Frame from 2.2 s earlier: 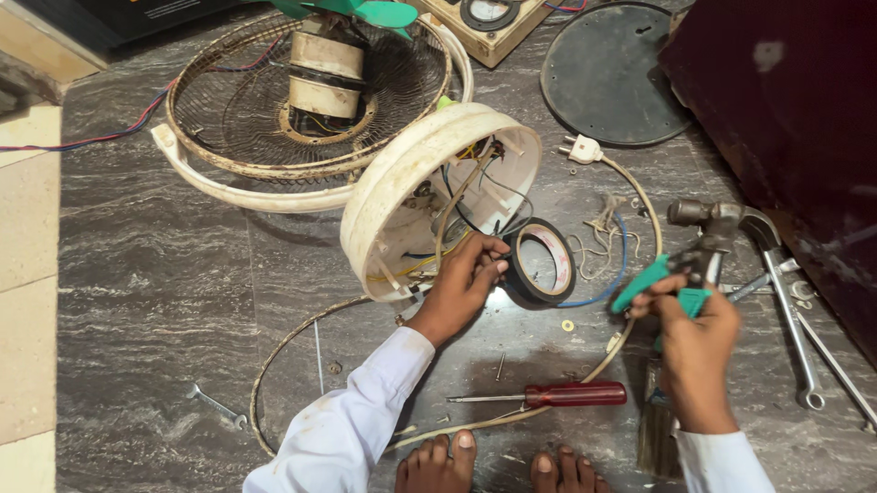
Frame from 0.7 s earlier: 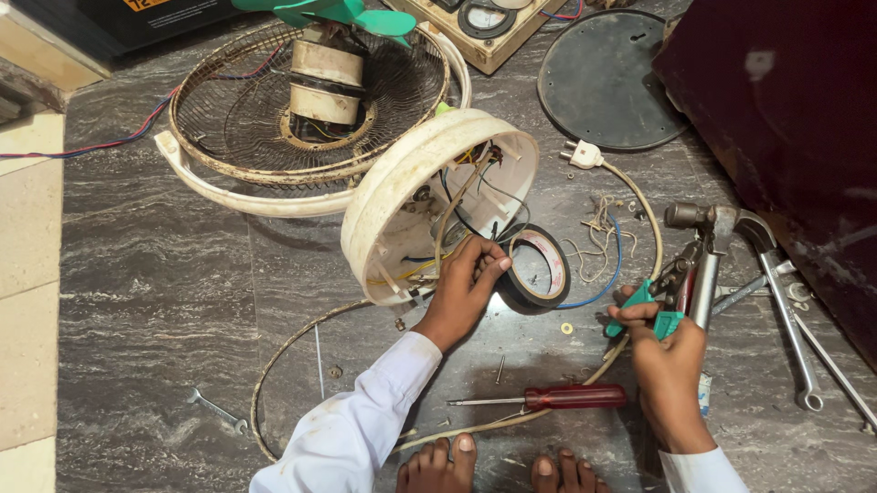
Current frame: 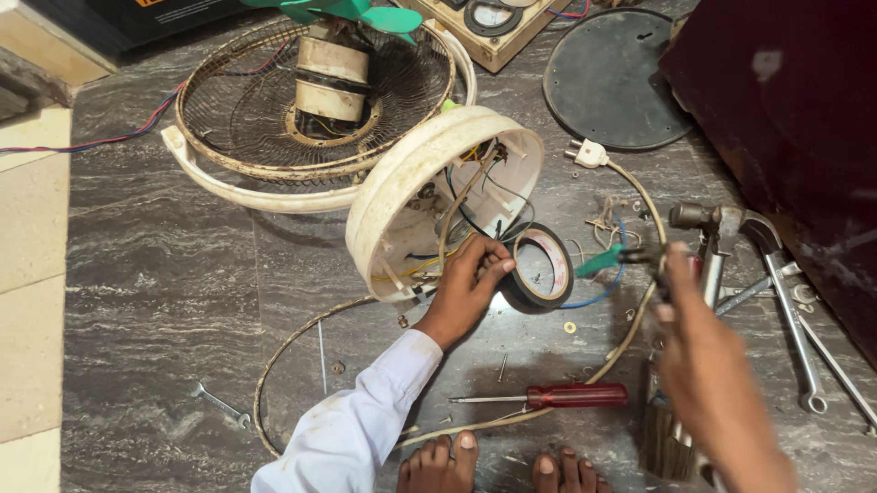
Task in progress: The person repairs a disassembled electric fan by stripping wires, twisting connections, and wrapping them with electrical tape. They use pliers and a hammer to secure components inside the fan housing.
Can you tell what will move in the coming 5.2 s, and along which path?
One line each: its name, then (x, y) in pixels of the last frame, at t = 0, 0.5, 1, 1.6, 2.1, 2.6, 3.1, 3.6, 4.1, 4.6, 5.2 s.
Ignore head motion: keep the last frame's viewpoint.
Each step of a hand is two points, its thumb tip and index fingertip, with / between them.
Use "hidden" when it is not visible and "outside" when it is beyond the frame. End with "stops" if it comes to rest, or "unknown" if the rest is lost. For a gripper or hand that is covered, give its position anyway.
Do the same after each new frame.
green-handled wire stripper: (633, 260) (577, 328) (689, 311) (604, 318) (573, 306) (574, 262) (566, 242) (567, 248) (561, 248) (561, 253) (556, 276)
black electrical tape roll: (537, 266) (539, 262) (535, 261) (536, 260) (532, 256) (533, 252) (533, 277) (530, 282) (529, 283) (531, 285) (519, 300)
right hand: (668, 322)/(680, 262) (611, 359)/(592, 313) (702, 345)/(682, 289) (608, 357)/(576, 280) (591, 337)/(556, 293) (584, 294)/(585, 242) (578, 263)/(575, 233) (581, 288)/(573, 244) (577, 284)/(565, 237) (570, 279)/(561, 242) (580, 300)/(561, 282)

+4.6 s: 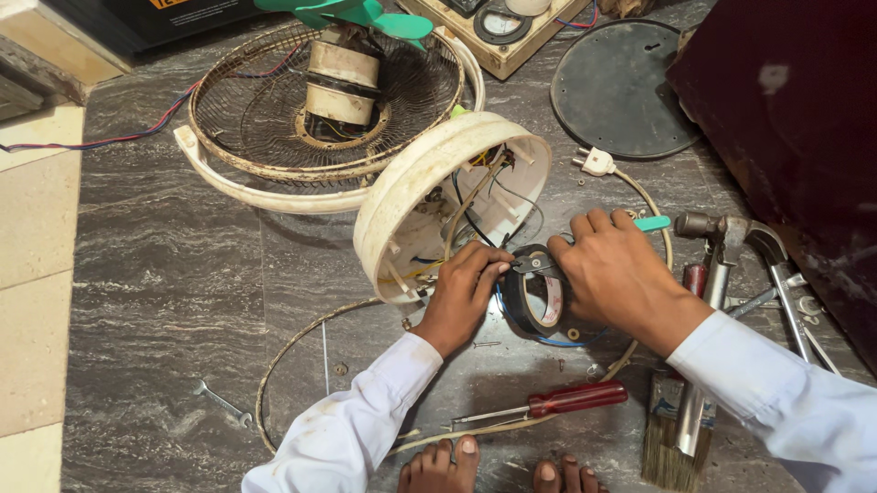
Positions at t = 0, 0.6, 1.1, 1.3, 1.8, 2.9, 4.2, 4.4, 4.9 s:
green-handled wire stripper: (565, 260) (560, 283) (598, 289) (608, 282) (609, 270) (583, 275) (561, 326) (586, 354) (545, 291)
black electrical tape roll: (534, 292) (522, 306) (533, 292) (533, 291) (535, 288) (533, 278) (538, 271) (536, 270) (532, 262)
right hand: (574, 286)/(566, 249) (583, 308)/(564, 289) (586, 311)/(584, 273) (582, 297)/(589, 298) (587, 298)/(586, 281) (541, 307)/(528, 277) (593, 362)/(552, 310) (616, 379)/(587, 346) (545, 338)/(539, 269)

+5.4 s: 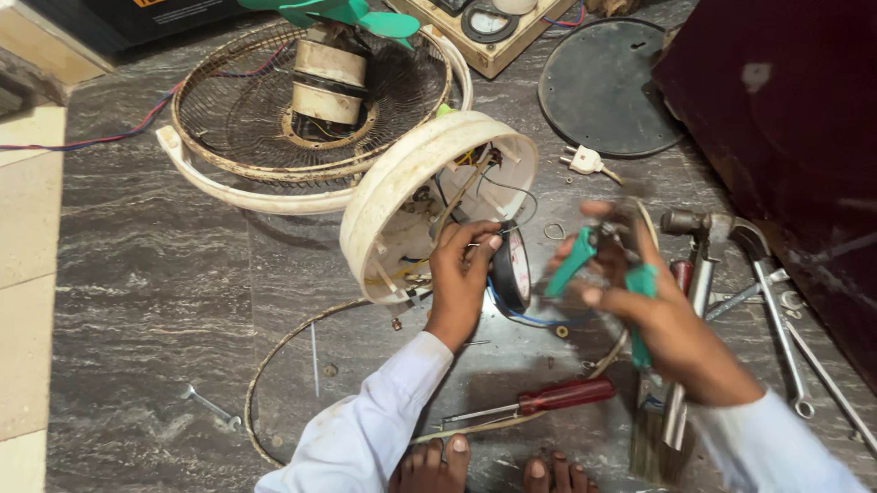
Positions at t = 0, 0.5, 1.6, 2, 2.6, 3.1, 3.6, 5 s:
green-handled wire stripper: (607, 263) (564, 251) (552, 271) (591, 260) (588, 282) stops
black electrical tape roll: (511, 268) (512, 274) (509, 283) (512, 266) (510, 278) (508, 254) (507, 264) (606, 234)
thin fan wires: (482, 231) (485, 234) (486, 238) (484, 237) (492, 246) (492, 245) (491, 254) (479, 267)
left hand: (494, 243)/(497, 230) (491, 247)/(493, 238) (493, 245)/(500, 239) (487, 247)/(490, 238) (498, 247)/(499, 244) (491, 243)/(499, 244) (475, 250)/(490, 259) (460, 252)/(448, 265)
right hand: (585, 301)/(573, 217) (584, 294)/(550, 226) (580, 301)/(548, 251) (586, 279)/(598, 242) (504, 249)/(489, 262) (512, 242)/(505, 258) (508, 254)/(506, 267) (487, 284)/(487, 288)

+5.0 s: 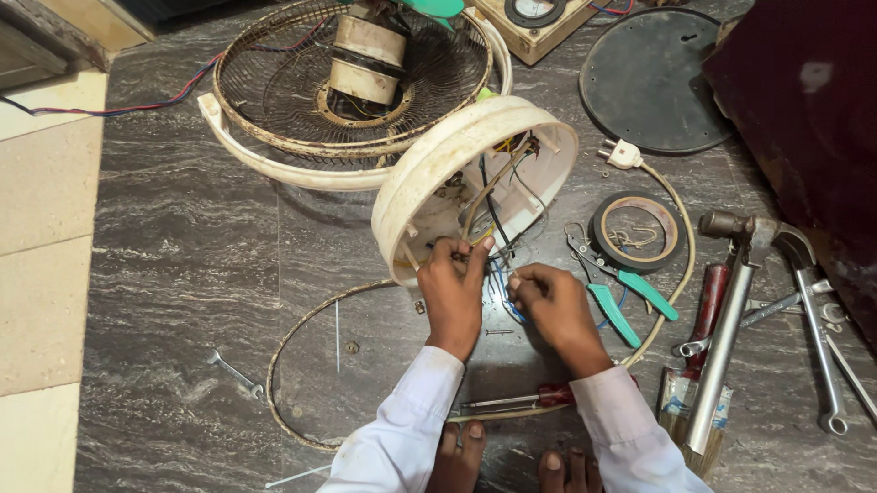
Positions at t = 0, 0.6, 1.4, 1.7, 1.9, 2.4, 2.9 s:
thin fan wires: (502, 257) (503, 263) (513, 271) (513, 271) (515, 270) (514, 270) (511, 264)
left hand: (484, 241)/(470, 253) (483, 289)/(479, 276) (517, 289)/(517, 278) (520, 288)/(519, 277) (518, 286)/(520, 276) (513, 285)/(520, 268) (516, 284)/(507, 266)
right hand: (509, 275)/(508, 279) (543, 277)/(537, 261) (534, 289)/(533, 280) (541, 278)/(539, 277) (540, 284)/(539, 284) (530, 288)/(532, 282) (528, 289)/(525, 266)

